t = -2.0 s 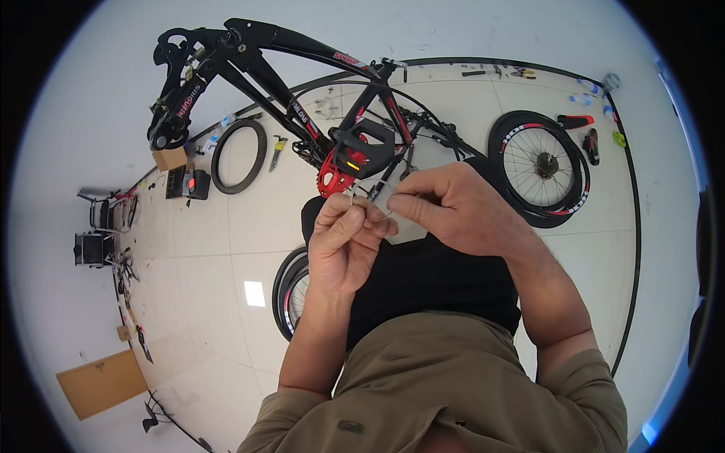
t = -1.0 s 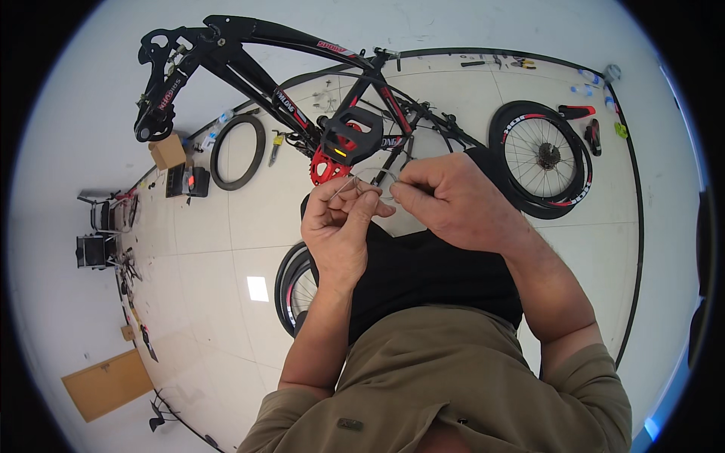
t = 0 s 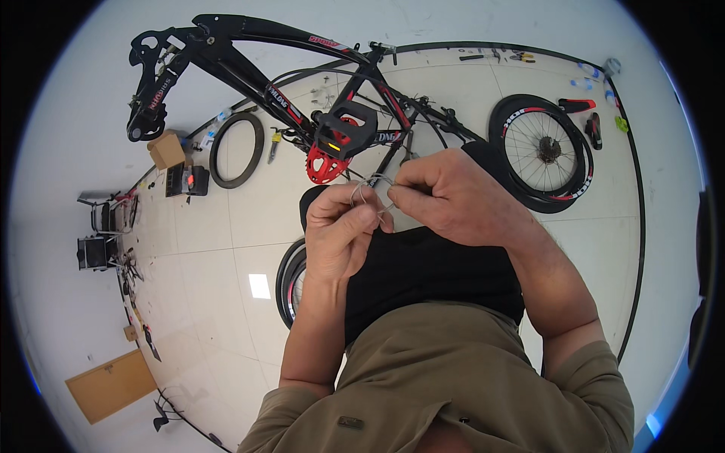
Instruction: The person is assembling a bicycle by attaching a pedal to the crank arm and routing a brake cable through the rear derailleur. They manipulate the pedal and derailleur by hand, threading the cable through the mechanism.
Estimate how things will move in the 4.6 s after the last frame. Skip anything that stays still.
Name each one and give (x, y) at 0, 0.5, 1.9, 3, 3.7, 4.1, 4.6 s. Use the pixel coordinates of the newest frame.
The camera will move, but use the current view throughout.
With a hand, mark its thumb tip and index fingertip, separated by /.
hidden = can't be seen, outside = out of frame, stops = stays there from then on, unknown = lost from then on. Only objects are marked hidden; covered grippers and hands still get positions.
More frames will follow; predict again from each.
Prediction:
left hand: (364, 208)/(365, 189) (353, 183)/(347, 166) (317, 197)/(328, 181) (376, 213)/(376, 194) (330, 210)/(341, 205) (374, 207)/(375, 204) (367, 204)/(368, 185)
right hand: (405, 195)/(425, 206) (392, 200)/(415, 211) (400, 193)/(401, 186) (392, 186)/(399, 189) (393, 182)/(398, 183) (389, 195)/(397, 196) (389, 200)/(396, 202)

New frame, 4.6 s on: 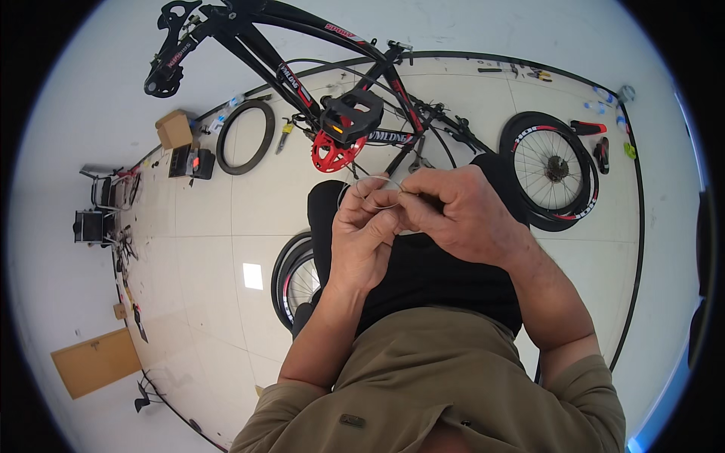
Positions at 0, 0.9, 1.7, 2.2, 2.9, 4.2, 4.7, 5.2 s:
thin steel cable: (385, 179) (383, 185) (375, 195) (391, 205) (386, 184) (425, 264) (431, 252) (426, 251)
black rear derailleur: (170, 57) (170, 57) (170, 57) (170, 57) (170, 57) (170, 57) (184, 58) (199, 62)
left hand: (382, 204)/(384, 184) (354, 224)/(365, 181) (346, 205)/(364, 205) (367, 208)/(364, 193) (371, 208)/(375, 191) (242, 132)/(228, 113) (190, 5)/(196, 15) (177, 33)/(195, 29)
right hand: (406, 202)/(412, 205) (414, 198)/(418, 198) (408, 194)/(405, 191) (412, 202)/(409, 194) (421, 192)/(410, 181) (428, 188)/(423, 182) (420, 192)/(420, 186) (421, 186)/(419, 181)

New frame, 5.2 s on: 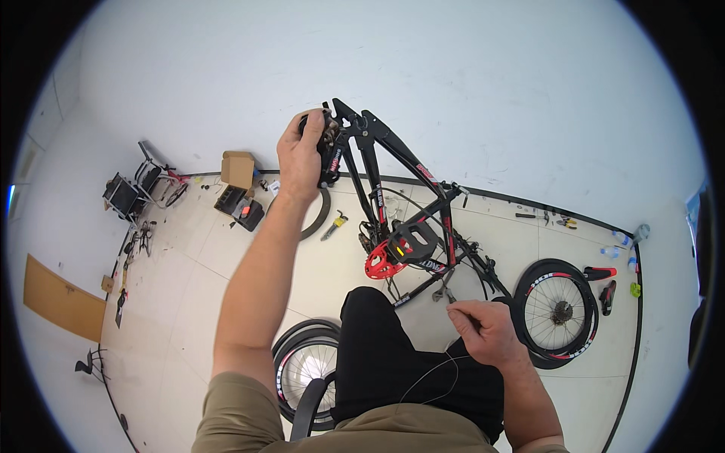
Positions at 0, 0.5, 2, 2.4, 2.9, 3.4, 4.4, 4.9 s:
thin steel cable: (444, 362) (452, 345) (446, 349) (415, 350) (387, 288) (432, 264) (408, 97) (400, 154)
black and red bicycle frame: (392, 193) (391, 191) (396, 194) (400, 202) (405, 206) (413, 218) stops
black rear derailleur: (328, 149) (329, 165) (342, 177) (366, 184) (375, 186) (388, 198) (391, 199) (395, 198)
left hand: (319, 110)/(330, 114) (280, 146)/(302, 138) (316, 205)/(333, 180) (342, 222)/(356, 197) (336, 236)/(369, 185) (354, 233)/(390, 206) (379, 231)/(373, 178) (379, 230)/(375, 180)
right hand: (455, 314)/(454, 310) (474, 292)/(473, 288) (468, 295)/(467, 292) (441, 302)/(443, 298) (433, 307)/(431, 306) (456, 275)/(444, 275) (458, 120)/(446, 117) (426, 180)/(426, 175)

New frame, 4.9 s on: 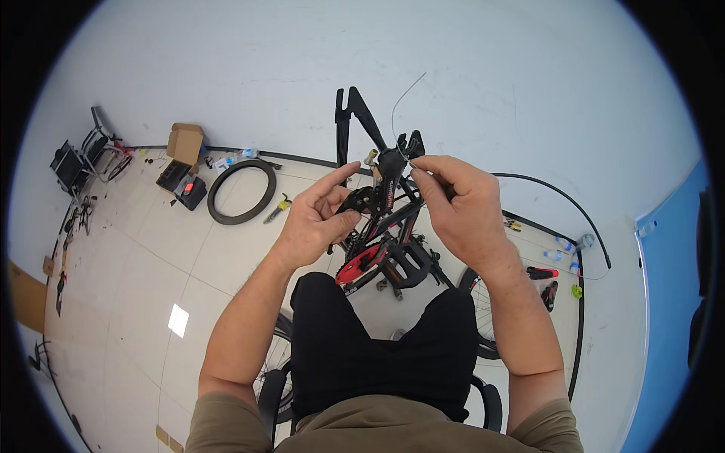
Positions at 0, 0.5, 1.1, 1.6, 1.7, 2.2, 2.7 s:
thin steel cable: (399, 145) (443, 172) (452, 222) (429, 199) (423, 200) (427, 154) (431, 132)
right hand: (421, 175)/(420, 169) (465, 206)/(459, 195) (461, 238)/(465, 235) (446, 211)/(441, 203) (438, 209)/(432, 201) (445, 171)/(446, 163) (447, 148)/(449, 140)

